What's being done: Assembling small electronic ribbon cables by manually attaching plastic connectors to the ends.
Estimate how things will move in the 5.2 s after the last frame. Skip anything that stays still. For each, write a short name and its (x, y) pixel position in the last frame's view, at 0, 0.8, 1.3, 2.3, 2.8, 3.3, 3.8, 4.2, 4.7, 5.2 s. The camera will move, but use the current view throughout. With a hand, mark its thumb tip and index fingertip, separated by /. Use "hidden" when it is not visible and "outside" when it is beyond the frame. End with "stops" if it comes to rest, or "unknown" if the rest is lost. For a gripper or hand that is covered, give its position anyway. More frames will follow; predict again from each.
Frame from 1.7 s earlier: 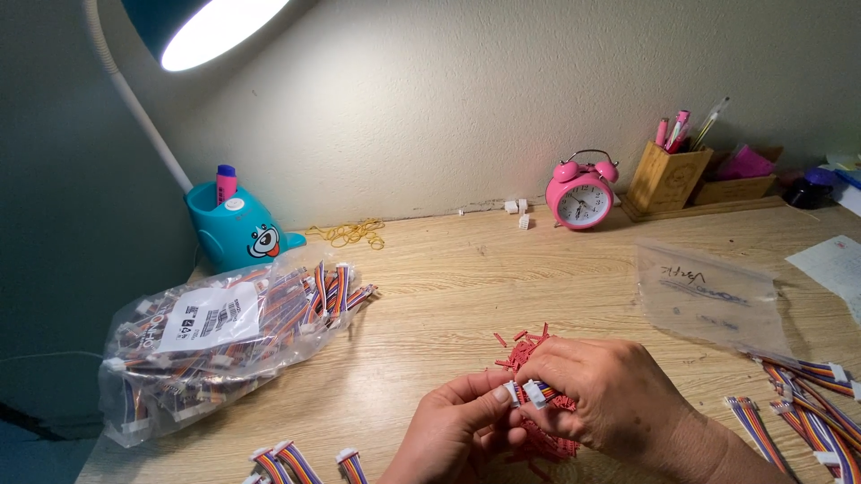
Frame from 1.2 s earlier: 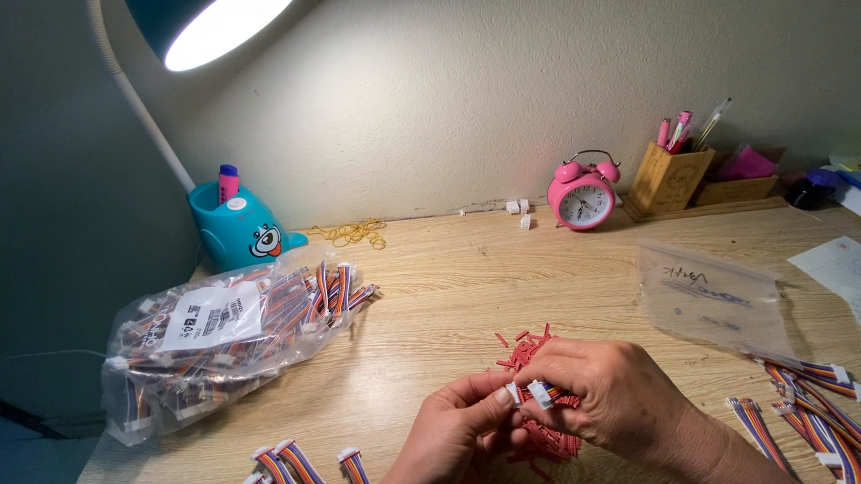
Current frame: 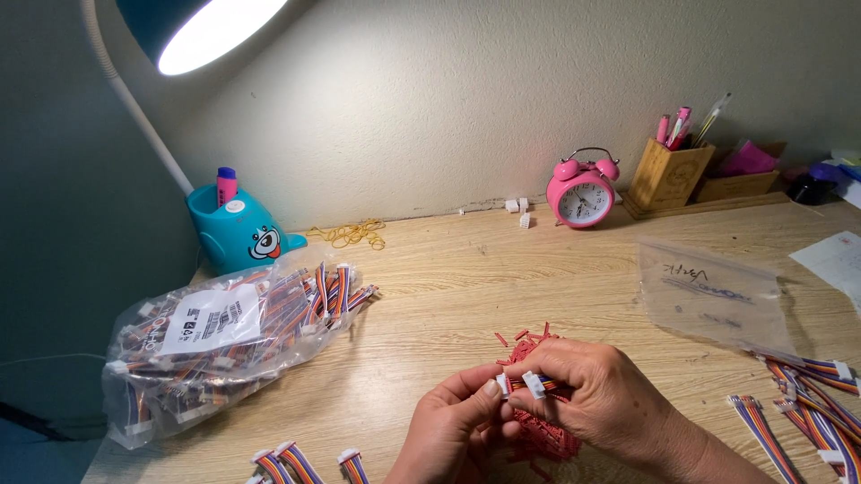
ribbon cable with large white socket: (543, 386) (546, 389) (541, 391) (535, 387) (539, 372) (522, 380) (520, 384) (516, 389) (532, 369) (565, 360)
multicolored ribbon cable with white plug: (515, 384) (518, 388) (514, 383) (512, 379) (513, 371) (532, 355) (538, 362) (537, 363) (508, 371) (521, 368)
left hand: (503, 385)/(505, 371) (506, 390)/(503, 373) (501, 381)/(502, 369) (497, 376)/(498, 364) (492, 374)/(493, 360) (501, 384)/(502, 369) (503, 384)/(508, 370) (501, 387)/(505, 374) (485, 374)/(488, 360) (482, 370)/(483, 353)
right hand: (509, 399)/(502, 378) (515, 400)/(507, 383) (510, 398)/(504, 378) (525, 383)/(498, 366) (541, 368)/(535, 381) (528, 382)/(534, 381) (528, 388)/(531, 393) (522, 393)/(524, 400) (538, 371)/(539, 382) (570, 372)/(554, 357)

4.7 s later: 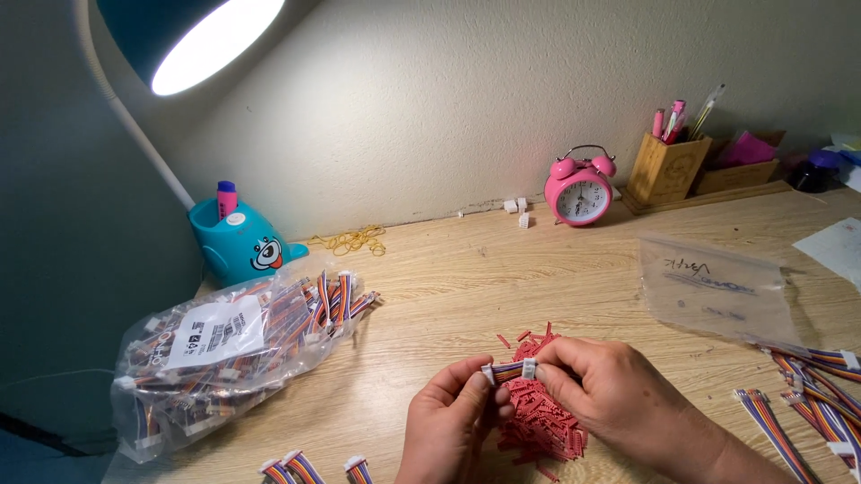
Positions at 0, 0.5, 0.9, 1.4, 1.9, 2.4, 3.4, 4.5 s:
ribbon cable with large white socket: (533, 368) (564, 359) (518, 380) (507, 389) (785, 411) (737, 376) (620, 359) (841, 311)
multicolored ribbon cable with white plug: (510, 371) (522, 368) (511, 375) (533, 360) hidden hidden hidden hidden
ribbon cable with bare ends: (771, 429) (771, 429) (771, 429) (771, 429) (801, 457) (743, 436) (549, 367) (534, 262)
right hand: (539, 371)/(541, 381) (569, 370)/(553, 356) (526, 381)/(533, 390) (514, 392)/(517, 401) (754, 428)/(782, 413) (703, 389)/(721, 409) (586, 361)/(575, 373) (808, 326)/(803, 326)

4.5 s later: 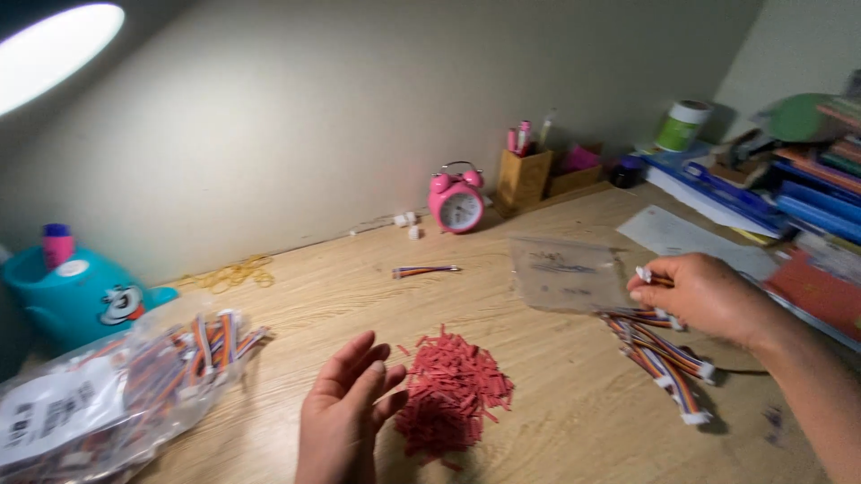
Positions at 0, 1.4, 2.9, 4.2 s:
ribbon cable with large white socket: (651, 277) (676, 277) (461, 376) (456, 341)
multicolored ribbon cable with white plug: hidden (648, 311) (381, 321) (390, 330)
left hand: (381, 365)/(373, 338) (425, 381)/(422, 356) (355, 356)/(355, 352) (395, 369)/(397, 369)
right hand: (634, 292)/(631, 293) (644, 286)/(641, 298) (453, 380)/(448, 381) (424, 360)/(414, 361)

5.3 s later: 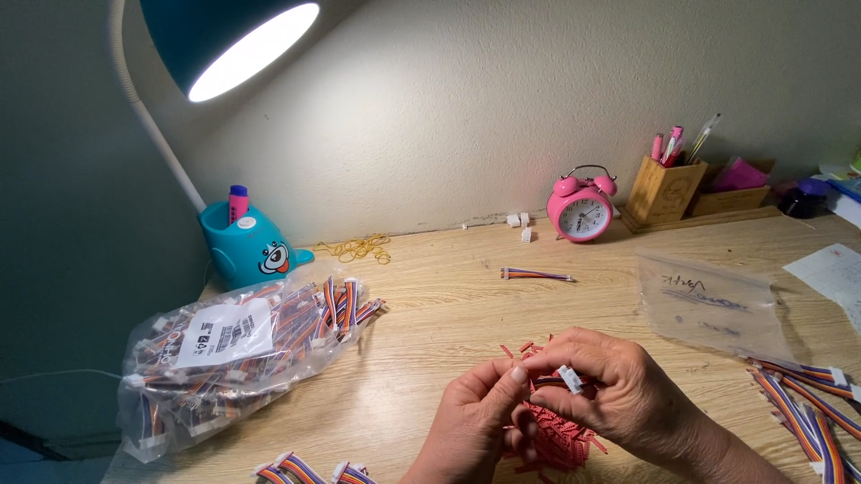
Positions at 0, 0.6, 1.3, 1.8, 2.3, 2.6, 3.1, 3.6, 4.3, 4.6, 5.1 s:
ribbon cable with large white socket: (576, 382) (582, 367) (573, 385) (571, 388) (571, 384) (562, 393) (568, 366) (550, 379) (548, 390) (547, 394) (551, 384)
multicolored ribbon cable with white plug: (541, 379) (535, 367) (544, 385) (542, 390) (540, 383) (532, 386) (532, 371) (532, 374) (568, 361) (566, 362) (536, 380)
left hand: (524, 371)/(536, 381) (520, 373)/(524, 361) (521, 381)/(529, 368) (525, 385)/(518, 367) (521, 379)/(521, 366) (528, 383)/(523, 369) (517, 372)/(509, 358) (524, 380)/(515, 358) (534, 398)/(529, 379) (535, 401)/(531, 384) (524, 391)/(527, 372)
right hand: (533, 396)/(526, 369) (541, 389)/(536, 362) (541, 396)/(537, 373) (535, 404)/(532, 384) (528, 400)/(521, 376) (534, 397)/(524, 377) (561, 383)/(545, 361) (561, 385)/(569, 406) (556, 390)/(582, 415) (551, 396)/(577, 417) (557, 385)/(583, 410)

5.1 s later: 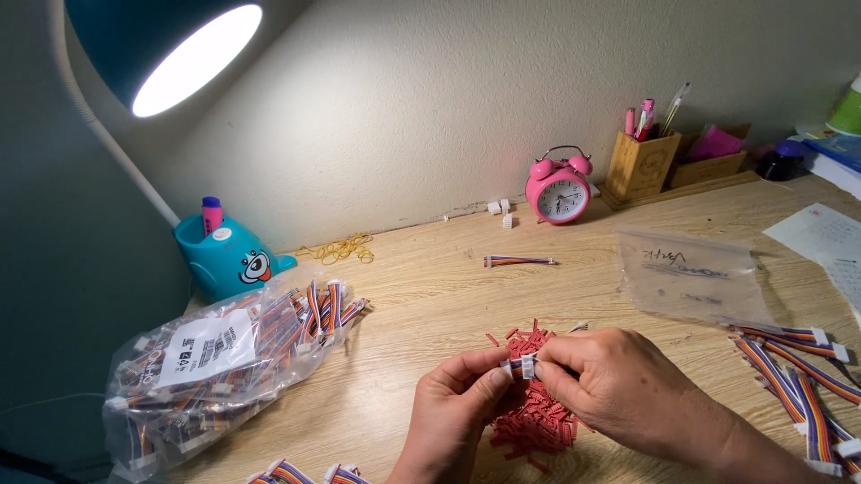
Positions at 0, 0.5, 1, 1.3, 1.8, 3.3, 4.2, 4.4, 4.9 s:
ribbon cable with large white socket: (531, 367) (524, 371) (777, 348) (775, 334) (605, 295) (681, 342) (532, 385) (500, 340) (587, 375)
multicolored ribbon cable with white plug: (518, 364) (540, 342) hidden hidden hidden hidden hidden hidden hidden
multicolored ribbon cable with white plug: (813, 415) (813, 415) (813, 415) (697, 376) (556, 329) (479, 384) (467, 383) (468, 382) (474, 383)
pile of red tube pieces: (534, 398) (534, 398) (534, 398) (534, 398) (534, 398) (534, 398) (525, 379) (505, 336) (495, 318)
bunch of loose ribbon cables: (790, 372) (790, 372) (790, 372) (790, 372) (790, 372) (696, 337) (653, 336) stops
left hand: (506, 376)/(510, 357) (498, 374)/(499, 352) (299, 384)/(305, 361) (371, 412)/(378, 376) (540, 379)/(540, 375) (454, 338)/(457, 330) (442, 335)/(447, 325) (442, 335)/(446, 324) (449, 337)/(454, 325)
right hand: (537, 368)/(565, 389) (534, 369)/(540, 378) (744, 371)/(793, 370) (763, 345)/(788, 369) (573, 314)/(577, 319) (670, 354)/(679, 336) (494, 419)/(528, 334) (466, 358)/(503, 313) (550, 407)/(583, 368)

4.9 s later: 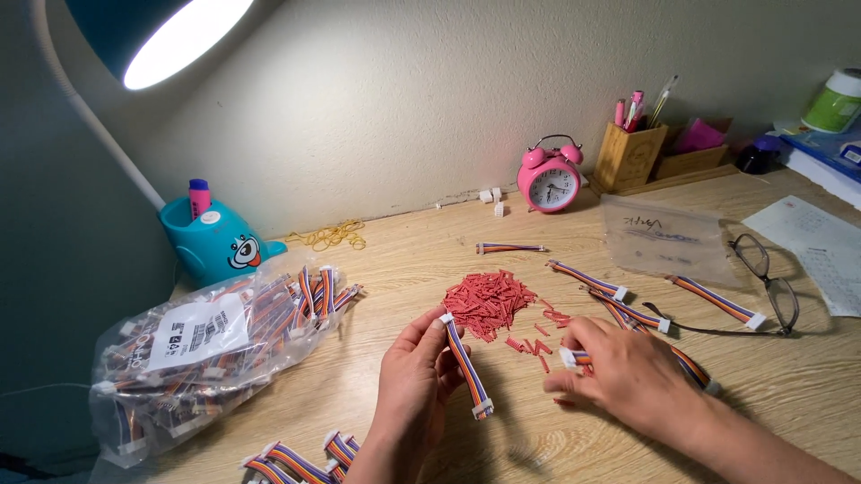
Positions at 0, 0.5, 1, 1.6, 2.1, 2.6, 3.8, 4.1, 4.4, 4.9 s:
ribbon cable with large white socket: (576, 358) (507, 309) (570, 262) (531, 309) (504, 309) (537, 274) (518, 305) (528, 306) (514, 323) (515, 327)
multicolored ribbon cable with white plug: (467, 366) (486, 363) (496, 358) (475, 331) (472, 326) (476, 318) (477, 339) (487, 331) (491, 330) (495, 333)
left hand: (442, 320)/(447, 310) (460, 322)/(463, 308) (456, 329)/(457, 319) (432, 333)/(431, 319) (430, 330)/(425, 317) (444, 324)/(438, 315) (483, 330)/(486, 330) (468, 331)/(469, 313) (471, 330)/(470, 324) (478, 331)/(479, 327)
right hand: (540, 388)/(572, 351) (481, 318)/(515, 304) (553, 276)/(549, 273) (518, 318)/(519, 310) (498, 315)/(505, 313) (503, 293)/(494, 290) (484, 328)/(492, 342) (489, 325)/(491, 314) (486, 342)/(489, 325) (483, 347)/(483, 330)

